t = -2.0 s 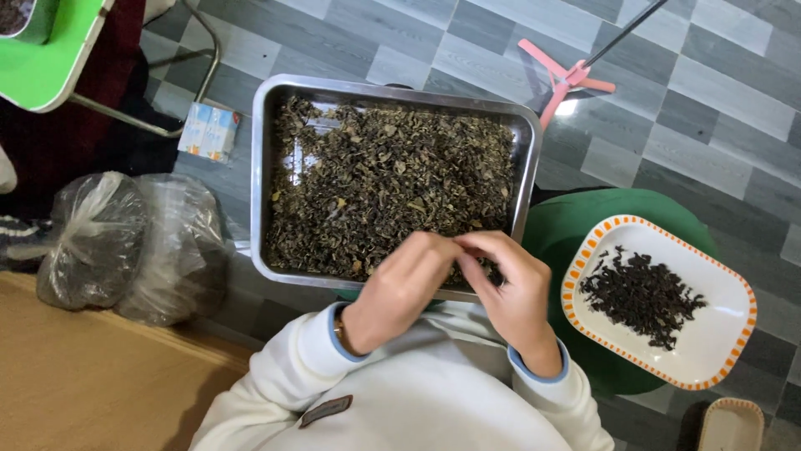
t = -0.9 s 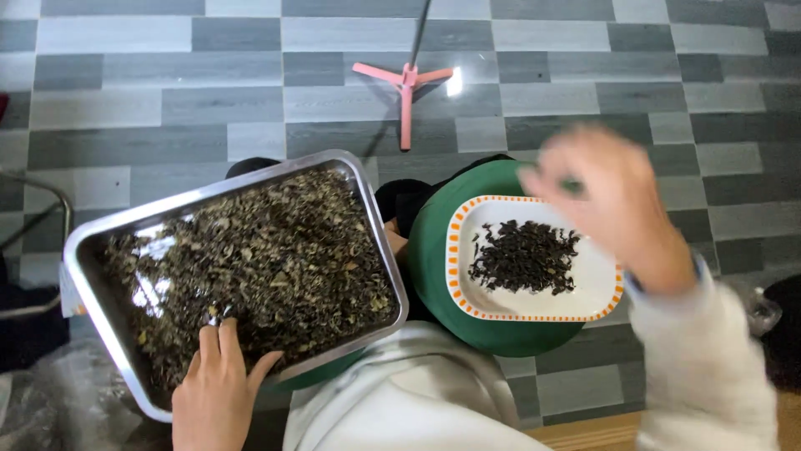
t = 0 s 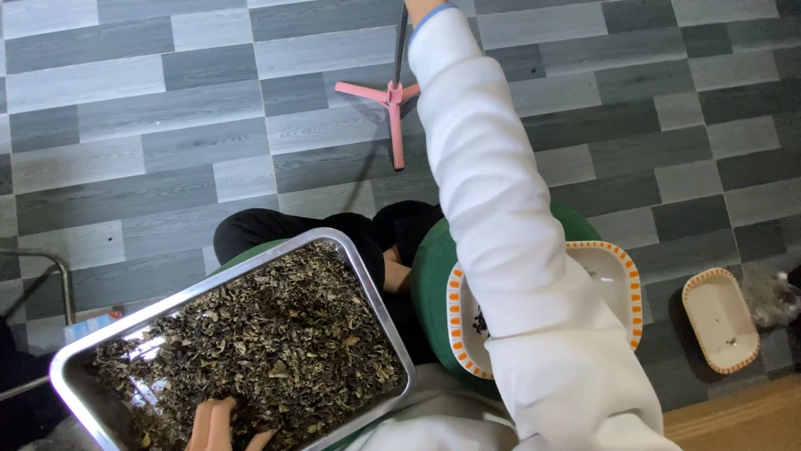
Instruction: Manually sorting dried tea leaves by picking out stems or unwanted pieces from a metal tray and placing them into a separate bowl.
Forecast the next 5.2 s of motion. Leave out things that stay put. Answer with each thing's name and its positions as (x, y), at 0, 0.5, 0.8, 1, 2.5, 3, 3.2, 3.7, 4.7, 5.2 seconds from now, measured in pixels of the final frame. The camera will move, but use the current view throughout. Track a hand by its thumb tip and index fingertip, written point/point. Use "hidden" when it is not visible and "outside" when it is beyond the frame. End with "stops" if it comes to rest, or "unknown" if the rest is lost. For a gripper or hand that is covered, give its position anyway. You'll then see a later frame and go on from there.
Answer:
left hand: (274, 424)/(238, 401) (269, 423)/(246, 401) (264, 418)/(243, 399) (250, 419)/(234, 407) (246, 412)/(239, 409) (244, 411)/(233, 411) (237, 417)/(220, 423) (244, 373)/(264, 353) (266, 359)/(255, 355) unknown

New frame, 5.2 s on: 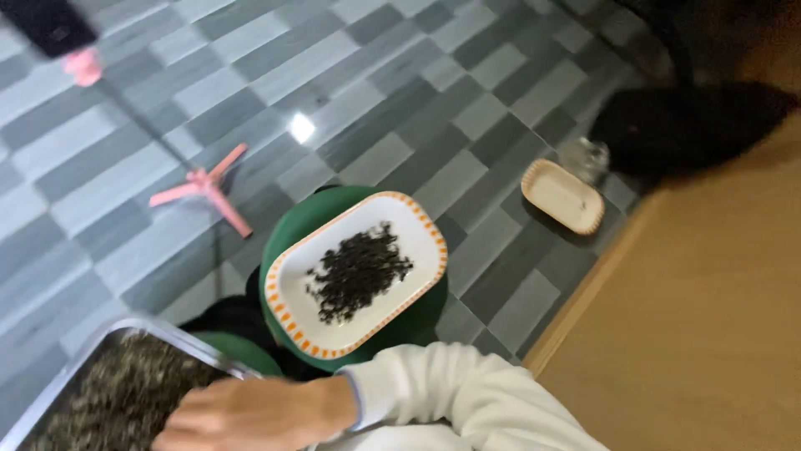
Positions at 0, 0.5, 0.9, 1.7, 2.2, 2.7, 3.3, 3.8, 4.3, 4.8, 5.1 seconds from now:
right hand: outside/(171, 446) outside outside outside (272, 375)/(271, 376) (364, 257)/(359, 258) outside/(167, 443) outside outside outside outside

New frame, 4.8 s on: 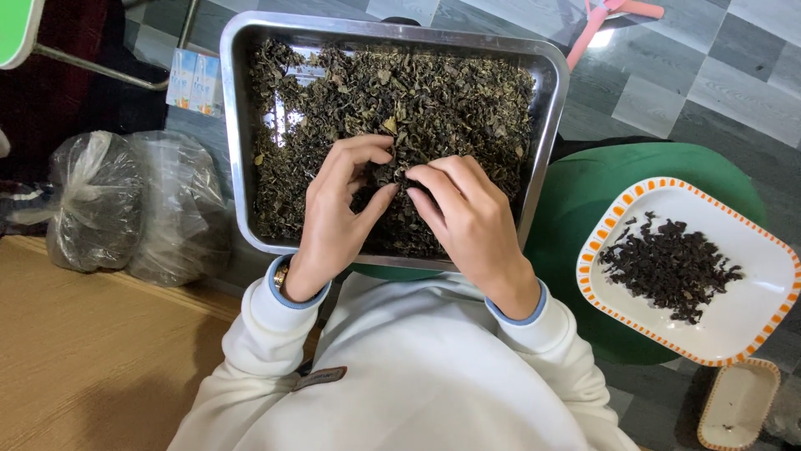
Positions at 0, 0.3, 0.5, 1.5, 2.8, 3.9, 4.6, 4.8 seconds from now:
small dark tea leaf piece: (402, 179) (402, 181) (402, 182) (468, 205) hidden hidden hidden hidden
left hand: (392, 182)/(388, 159) (393, 183)/(389, 169) (394, 182)/(395, 170) (367, 167)/(368, 155) (498, 160)/(508, 141) (389, 178)/(389, 159) (410, 172)/(408, 164) (413, 168)/(411, 156)
right hand: (411, 186)/(408, 173) (411, 186)/(409, 177) (412, 185)/(411, 180) (472, 205)/(476, 203) (682, 308)/(688, 301) (510, 255)/(526, 248) (504, 246)/(517, 244) (505, 246)/(517, 244)

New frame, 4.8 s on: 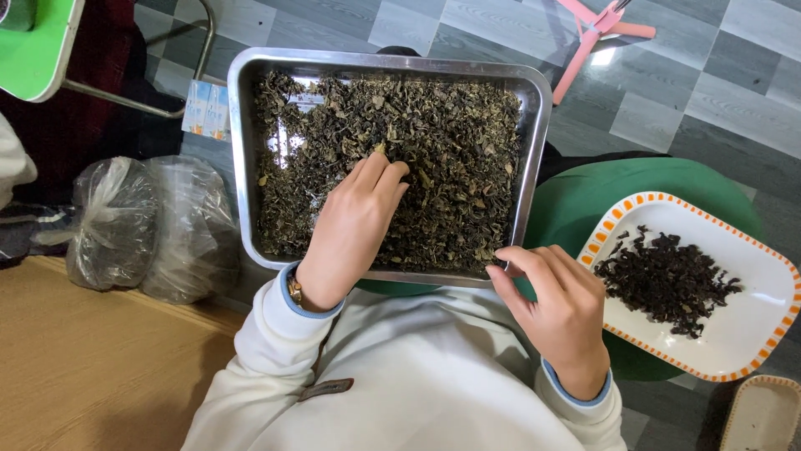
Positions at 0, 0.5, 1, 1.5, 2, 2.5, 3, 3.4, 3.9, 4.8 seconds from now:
left hand: (404, 186)/(402, 176) (405, 184)/(405, 171) (400, 195)/(402, 184) (417, 225)/(418, 216) (411, 226)/(408, 224) (401, 221)/(406, 214) (394, 171)/(393, 149) (397, 172)/(402, 160) (386, 182)/(386, 172) (400, 224)/(394, 213)
right hand: (491, 259)/(503, 257) (492, 261)/(499, 253) (489, 261)/(496, 254) (425, 232)/(417, 207) (423, 233)/(412, 225) (450, 236)/(433, 234) (706, 313)/(696, 305) (668, 304)/(667, 297) (490, 239)/(491, 233) (488, 243)/(491, 242)

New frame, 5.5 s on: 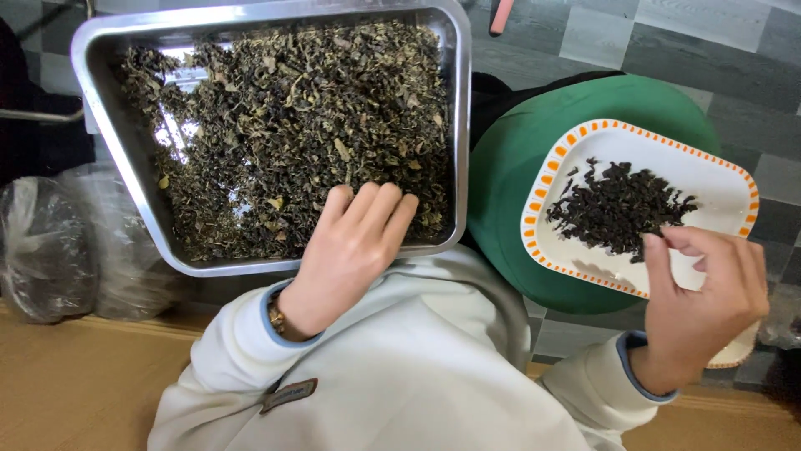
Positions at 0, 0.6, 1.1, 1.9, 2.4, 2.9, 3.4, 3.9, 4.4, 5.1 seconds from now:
dark tea leaf piece with stem: hidden hidden hidden (353, 200) (363, 205) (366, 206) (378, 225) (441, 232) hidden hidden
left hand: (397, 202)/(404, 203) (412, 187)/(411, 201) (415, 206)/(401, 214) (353, 196)/(345, 207) (358, 203)/(355, 209) (357, 204)/(351, 201) (376, 217)/(373, 218) (346, 207)/(312, 200) (243, 82)/(248, 76) (271, 103)/(255, 98)
right hand: (657, 228)/(669, 236) (655, 232)/(665, 236) (461, 197)/(465, 194) (417, 186)/(413, 185) (378, 204)/(371, 209) (382, 207)/(376, 211) (386, 224)/(380, 222) (457, 240)/(458, 243) (725, 231)/(714, 225) (660, 221)/(645, 225)

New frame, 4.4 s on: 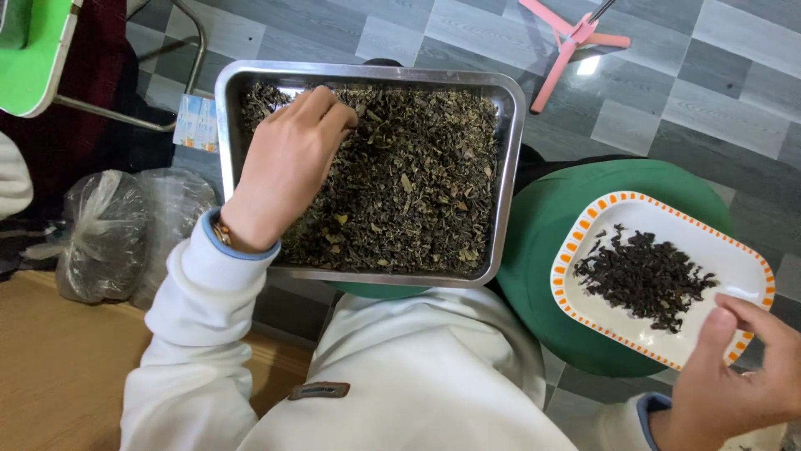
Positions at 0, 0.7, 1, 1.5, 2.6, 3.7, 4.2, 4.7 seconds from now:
handful of dried tea leaves: hidden hidden hidden hidden (351, 211) (378, 201) stops
left hand: (342, 122)/(348, 118) (359, 140)/(348, 134) (368, 154)/(357, 143) (365, 182)/(359, 171) (357, 240)/(319, 219) (382, 228)/(365, 171) (362, 217)/(365, 170) (359, 216)/(362, 166)
right hand: (733, 299)/(724, 294) (675, 282)/(661, 286) (666, 282)/(653, 286) (541, 282)/(543, 279) (549, 253)/(548, 250) (406, 236)/(415, 205) (409, 236)/(419, 203) (403, 222)/(407, 201)

